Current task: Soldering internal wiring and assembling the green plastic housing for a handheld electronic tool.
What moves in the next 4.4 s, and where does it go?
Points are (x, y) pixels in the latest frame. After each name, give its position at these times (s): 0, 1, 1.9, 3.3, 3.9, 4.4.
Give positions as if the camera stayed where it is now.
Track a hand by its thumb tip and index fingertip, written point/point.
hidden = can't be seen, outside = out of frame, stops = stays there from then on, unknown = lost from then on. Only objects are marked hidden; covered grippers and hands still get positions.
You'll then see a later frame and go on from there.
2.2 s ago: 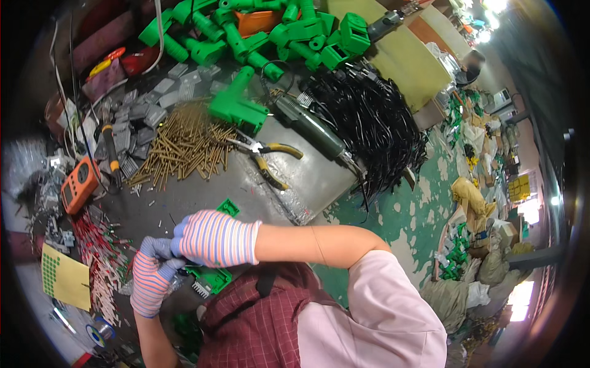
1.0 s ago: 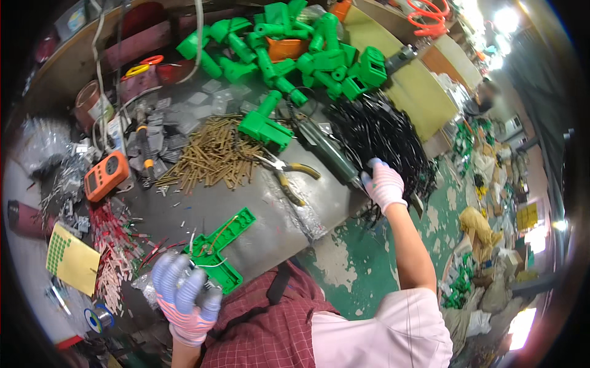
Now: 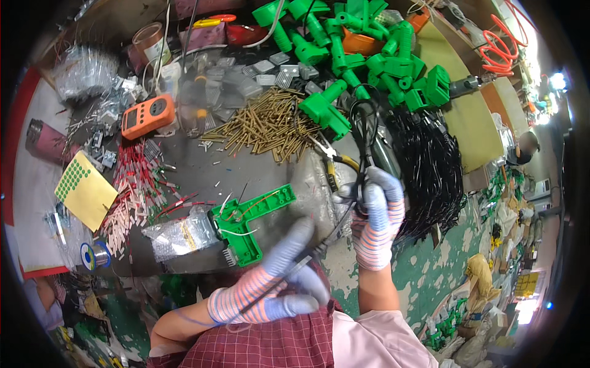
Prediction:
bundled black power cord: (366, 147) (308, 185) (313, 200) (307, 191) (311, 190) (314, 190)
left hand: (310, 312)/(303, 225) (227, 258)/(237, 256) (249, 234)/(242, 223) (240, 253)/(230, 246) (239, 254)/(231, 251) (254, 255)/(250, 243)
right hand: (371, 187)/(370, 170) (252, 247)/(249, 234) (270, 235)/(274, 221) (272, 250)/(279, 235) (269, 253)/(273, 242) (267, 245)/(264, 234)

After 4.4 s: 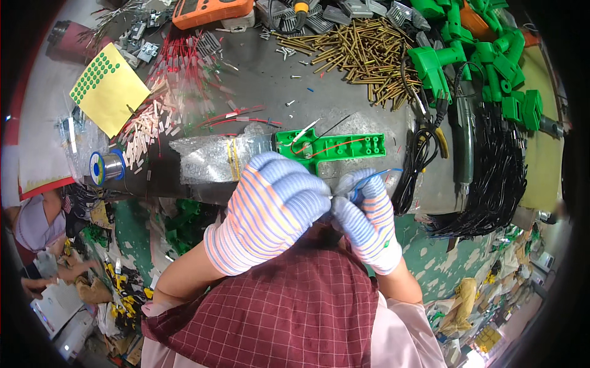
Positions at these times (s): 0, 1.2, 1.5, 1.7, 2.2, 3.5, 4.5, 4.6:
left hand: (317, 210)/(321, 196) (266, 213)/(262, 193) (309, 182)/(309, 170) (310, 179)/(308, 167) (303, 179)/(308, 163) (314, 178)/(312, 168) stops
right hand: (336, 202)/(336, 187) (330, 180)/(333, 170) (350, 163)/(357, 160) (333, 146)/(349, 123) (313, 187)/(318, 178) (348, 173)/(350, 162) (325, 181)/(328, 175) (324, 181)/(328, 176)

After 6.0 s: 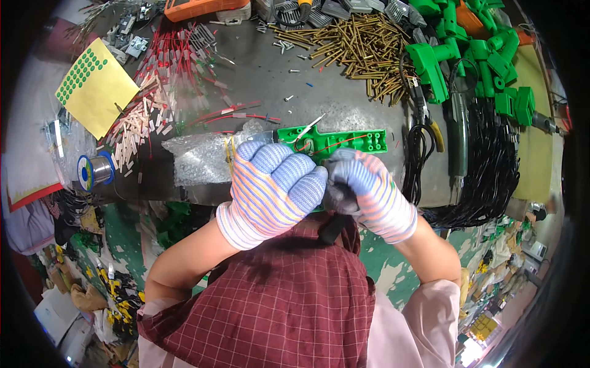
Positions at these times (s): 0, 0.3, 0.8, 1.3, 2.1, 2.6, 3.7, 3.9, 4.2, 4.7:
bundled black power cord: (418, 153) (419, 153) (419, 153) (422, 150) (426, 153) (425, 151) (396, 207) (430, 136) (427, 141) (426, 141)
left hand: (312, 182)/(316, 175) (316, 179)/(317, 167) (315, 176)/(315, 169) (297, 179)/(295, 171) (338, 131)/(334, 129) (334, 131)/(332, 126) (347, 147)/(343, 145) (346, 150)/(342, 144) (343, 154)/(342, 142) (340, 147)/(344, 136)
right hand: (332, 178)/(328, 175) (335, 177)/(337, 160) (332, 176)/(336, 168) (379, 170)/(377, 154) (346, 156)/(353, 140) (338, 150)/(344, 139) (374, 149)/(360, 128) (368, 151)/(361, 135) (367, 138)/(370, 155) (354, 151)/(359, 145)

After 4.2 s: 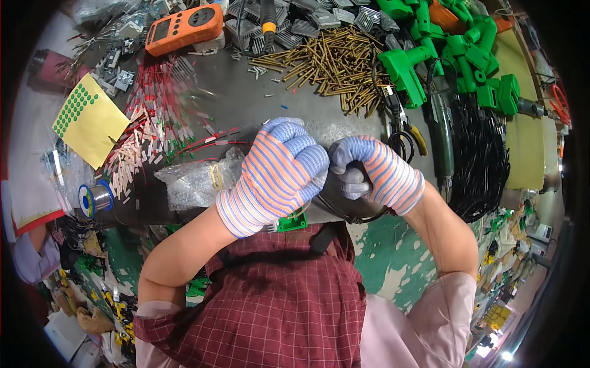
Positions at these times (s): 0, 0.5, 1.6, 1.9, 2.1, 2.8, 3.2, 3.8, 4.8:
bundled black power cord: (401, 149) (400, 149) (398, 145) (401, 146) (394, 139) (361, 173) (373, 182) (374, 162) (389, 194)
small white insulating sleeve: hidden hidden hidden hidden hidden hidden hidden (278, 93) (345, 144)
left hand: (320, 171)/(317, 160) (317, 164)/(318, 154) (319, 162)/(317, 152) (323, 160)/(321, 154) (323, 157)/(317, 150) (327, 148)/(339, 125) (345, 155)/(354, 127) (328, 164)/(325, 153) (322, 160)/(319, 149)
right hand: (341, 153)/(346, 169) (330, 166)/(335, 160) (340, 166)/(341, 141) (343, 164)/(343, 165) (345, 156)/(348, 135) (175, 140)/(170, 129) (163, 144)/(156, 135) (276, 96)/(275, 76) (350, 152)/(350, 141)

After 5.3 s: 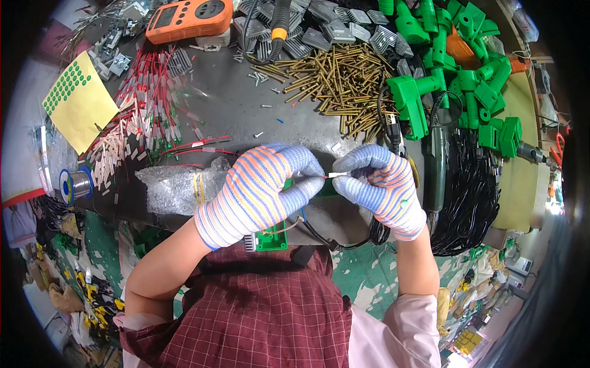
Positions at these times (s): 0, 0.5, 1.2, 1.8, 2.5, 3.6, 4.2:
green tool housing with wires and bubble-wrapped end: (273, 234) (273, 234) (273, 234) (274, 207) (264, 205) stops
bundled black power cord: (380, 232) (381, 231) (394, 187) (397, 193) (389, 184) stops
small white insulating sleeve: (337, 175) (316, 183) (319, 178) (307, 180) (300, 175) stops
solder wire strand: hidden hidden hidden hidden hidden (88, 219) (111, 271)
left hand: (314, 188)/(311, 175) (314, 196)/(296, 170) (312, 187)/(308, 177) (298, 187)/(295, 178) (248, 200)/(230, 156) (106, 223)/(98, 219) (103, 287)/(106, 285)
right hand: (338, 184)/(337, 168) (325, 193)/(316, 174) (332, 228)/(341, 212) (339, 227)/(344, 210) (348, 220)/(364, 197) (324, 221)/(330, 196) (196, 320)/(184, 285)

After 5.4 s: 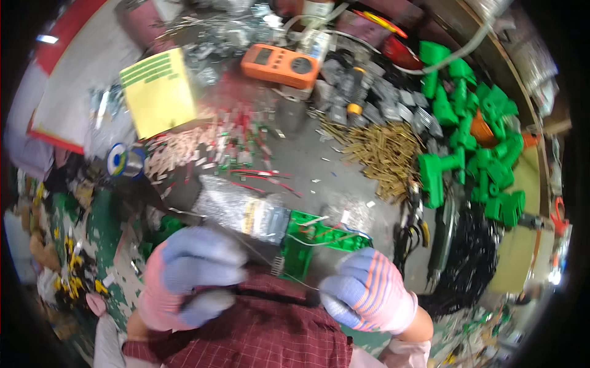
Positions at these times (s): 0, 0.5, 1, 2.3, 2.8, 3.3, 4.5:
solder wire strand: (249, 247) (94, 157) (75, 186) (196, 208) (195, 208) (198, 206) (204, 204)
soldering iron with black and orange handle: (356, 90) (356, 90) (356, 90) (431, 251) (427, 250) stops
left hand: (250, 296)/(254, 276) (80, 100)/(78, 79) (43, 219)/(45, 189) (311, 239)/(308, 233) (313, 239)/(312, 230) (317, 236)/(317, 226) (323, 232)/(323, 224)
right hand: (330, 296)/(331, 284) (346, 268)/(355, 254) (412, 179)/(413, 167) (447, 266)/(453, 247) (446, 266)/(450, 241) (446, 263)/(451, 239) (453, 261)/(455, 237)

